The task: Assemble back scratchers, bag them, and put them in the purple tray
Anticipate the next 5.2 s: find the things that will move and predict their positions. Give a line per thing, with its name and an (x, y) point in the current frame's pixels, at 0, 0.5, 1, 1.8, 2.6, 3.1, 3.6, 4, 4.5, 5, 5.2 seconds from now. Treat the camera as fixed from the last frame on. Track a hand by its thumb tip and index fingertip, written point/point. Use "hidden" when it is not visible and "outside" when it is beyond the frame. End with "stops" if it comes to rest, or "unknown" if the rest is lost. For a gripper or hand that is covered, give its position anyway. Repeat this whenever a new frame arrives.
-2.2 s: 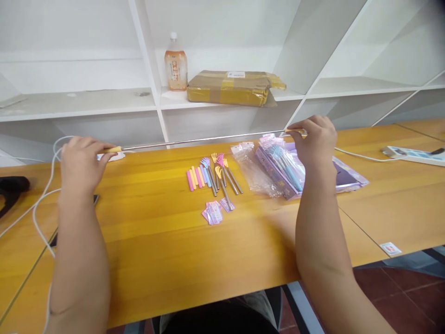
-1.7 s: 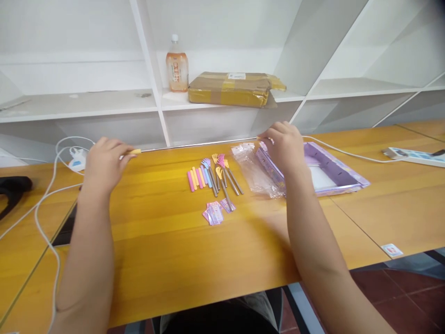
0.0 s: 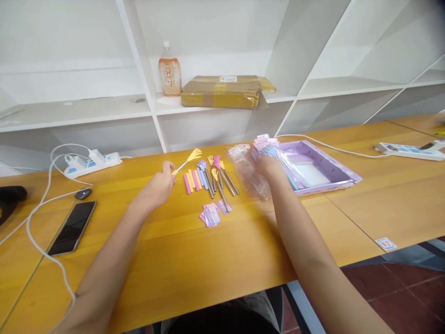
yellow telescopic back scratcher: (181, 168) (182, 168) (197, 167) (216, 148) (192, 174) (175, 165) (162, 151) (162, 151) (176, 154) (176, 157) (177, 174)
clear plastic bag: hidden (253, 170) (212, 148) (137, 119) (123, 137) (122, 144) (154, 147) (161, 150) (172, 151) (172, 153) (174, 171)
left hand: (174, 176)/(175, 173) (173, 179)/(178, 176) (200, 179)/(202, 185) (177, 160)/(177, 164) (170, 153)/(173, 157) (145, 144)/(151, 151) (192, 166)/(192, 168) (186, 163)/(183, 162) (189, 166)/(193, 173) (196, 180)/(195, 176) (194, 199)/(192, 196)
right hand: (256, 168)/(256, 164) (267, 158)/(265, 156) (218, 148)/(223, 152) (213, 147)/(207, 146) (193, 176)/(190, 183) (209, 186)/(195, 176) (189, 181)/(201, 169) (197, 187)/(193, 172) (196, 174)/(200, 175) (192, 177)/(196, 174) (191, 195)/(196, 192)

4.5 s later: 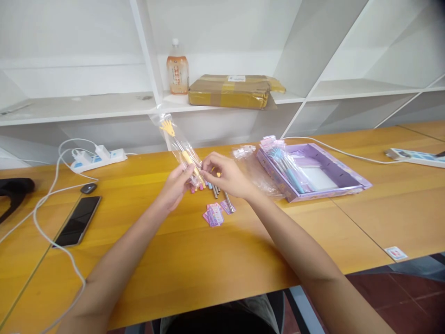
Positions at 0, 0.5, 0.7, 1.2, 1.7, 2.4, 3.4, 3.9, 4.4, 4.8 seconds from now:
yellow telescopic back scratcher: (182, 152) (182, 155) (183, 172) (183, 236) (188, 255) (197, 277) (198, 282) (197, 283) (197, 282) (200, 277)
clear plastic bag: (179, 148) (178, 150) (180, 168) (183, 231) (191, 255) (200, 277) (200, 278) (199, 279) (199, 277) (201, 275)
purple label card: hidden hidden hidden hidden (215, 214) (195, 205) (198, 206) (197, 208) (197, 212) (199, 208)
left hand: (195, 164)/(199, 171) (202, 179)/(200, 174) (199, 197)/(196, 195) (174, 203)/(177, 195) (174, 201)/(175, 207) (192, 205)/(193, 208) (200, 218)/(203, 212) (200, 219)/(204, 214) (199, 218)/(203, 211) (202, 223)/(192, 197)
right hand: (202, 172)/(206, 174) (197, 176)/(201, 173) (196, 194)/(200, 191) (195, 272)/(197, 265) (213, 217)/(222, 207) (196, 207)/(197, 204) (204, 205)/(196, 198) (203, 208)/(196, 201) (204, 209)/(198, 206) (211, 196)/(205, 206)

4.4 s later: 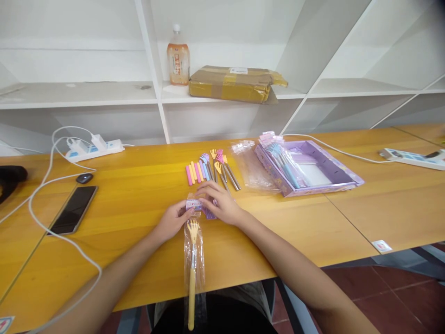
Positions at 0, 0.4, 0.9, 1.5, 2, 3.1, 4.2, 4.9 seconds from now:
yellow telescopic back scratcher: (193, 270) (195, 265) (197, 262) (196, 261) (195, 264) (314, 131) (280, 168) (277, 166)
clear plastic bag: (195, 265) (197, 263) (199, 262) (199, 262) (198, 262) (321, 123) (279, 164) (278, 162)
purple label card: (194, 203) (197, 199) (197, 198) (194, 202) (196, 202) (362, 70) (264, 139) (267, 137)
left hand: (196, 209)/(200, 203) (199, 214)/(190, 189) (200, 217)/(198, 194) (198, 215)/(188, 192) (192, 203)/(192, 205) (174, 191)/(179, 190) (177, 194)/(182, 194) (180, 195)/(185, 195)
right hand: (201, 200)/(196, 198) (209, 188)/(202, 198) (209, 191)/(197, 193) (198, 199)/(195, 192) (194, 206)/(198, 206) (306, 132)/(308, 132) (283, 163)/(282, 157) (278, 164)/(283, 159)

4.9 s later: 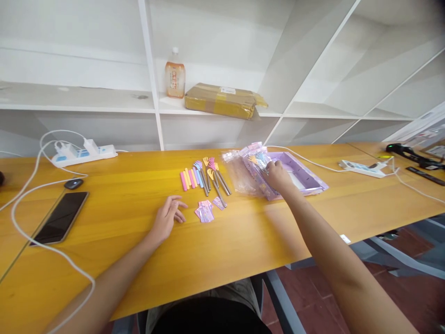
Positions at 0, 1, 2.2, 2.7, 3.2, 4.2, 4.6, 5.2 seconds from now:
yellow telescopic back scratcher: (263, 173) hidden (271, 178) stops
clear plastic bag: (263, 170) hidden (271, 175) stops
pink handle grip: (184, 181) (184, 181) (184, 181) (184, 181) (182, 181) (187, 212) (189, 217) (192, 219)
telescopic metal rod with pink claw: (219, 176) (219, 176) (219, 176) (219, 176) (219, 176) (234, 189) (227, 196) (227, 196)
left hand: (178, 200)/(181, 200) (180, 201)/(183, 201) (181, 202)/(184, 201) (182, 204)/(185, 201) (182, 182)/(176, 186) (182, 219)/(181, 223) (185, 221)/(186, 224) (188, 224)/(190, 225)

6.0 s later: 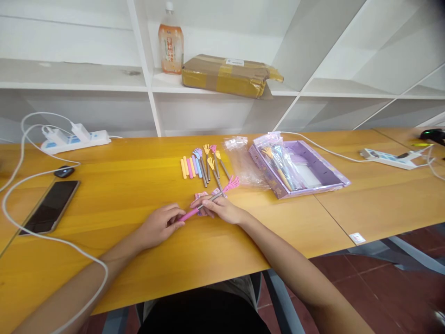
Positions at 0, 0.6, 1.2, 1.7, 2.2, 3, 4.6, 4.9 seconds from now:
pink handle grip: (188, 214) (189, 217) (188, 217) (188, 216) (181, 223) (140, 225) (178, 247) (177, 249)
telescopic metal rod with pink claw: (218, 195) (219, 198) (213, 203) (212, 204) (209, 209) (199, 217) (199, 245) (198, 245)
left hand: (185, 222)/(186, 221) (185, 223)/(187, 223) (185, 224)/(187, 223) (185, 221)/(186, 220) (178, 224)/(178, 228) (148, 219)/(144, 226) (177, 243)/(178, 247) (176, 244)/(173, 249)
right hand: (203, 201)/(193, 211) (225, 182)/(202, 192) (214, 194)/(193, 202) (209, 197)/(190, 206) (220, 203)/(212, 190) (237, 212)/(230, 208) (216, 242)/(210, 245) (211, 244)/(207, 242)

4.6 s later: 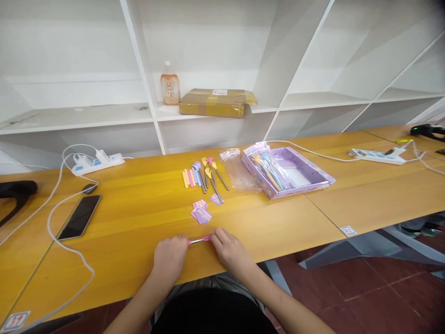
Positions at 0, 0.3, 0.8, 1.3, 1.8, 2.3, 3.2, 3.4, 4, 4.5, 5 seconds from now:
pink handle grip: (184, 243) (183, 245) (181, 243) (126, 249) (125, 250) (139, 248) (184, 244) (183, 247) (120, 248) (121, 250) (125, 255)
telescopic metal rod with pink claw: (201, 240) (200, 241) (200, 239) (207, 233) (206, 233) (203, 233) (199, 242) (198, 243) (199, 231) (201, 232) (203, 238)
left hand: (183, 242)/(184, 247) (182, 243)/(180, 249) (181, 242)/(178, 248) (123, 245)/(121, 253) (125, 245)/(124, 254) (142, 246)/(142, 250) (187, 240)/(183, 248) (186, 240)/(182, 248) (126, 244)/(128, 242) (126, 242)/(122, 252) (129, 249)/(127, 255)
right hand: (216, 239)/(211, 242) (211, 240)/(208, 239) (214, 235)/(209, 236) (282, 217)/(281, 217) (277, 219)/(278, 217) (259, 222)/(255, 219) (210, 238)/(210, 246) (210, 238)/(210, 245) (268, 216)/(266, 217) (270, 219)/(270, 218) (273, 225)/(270, 222)

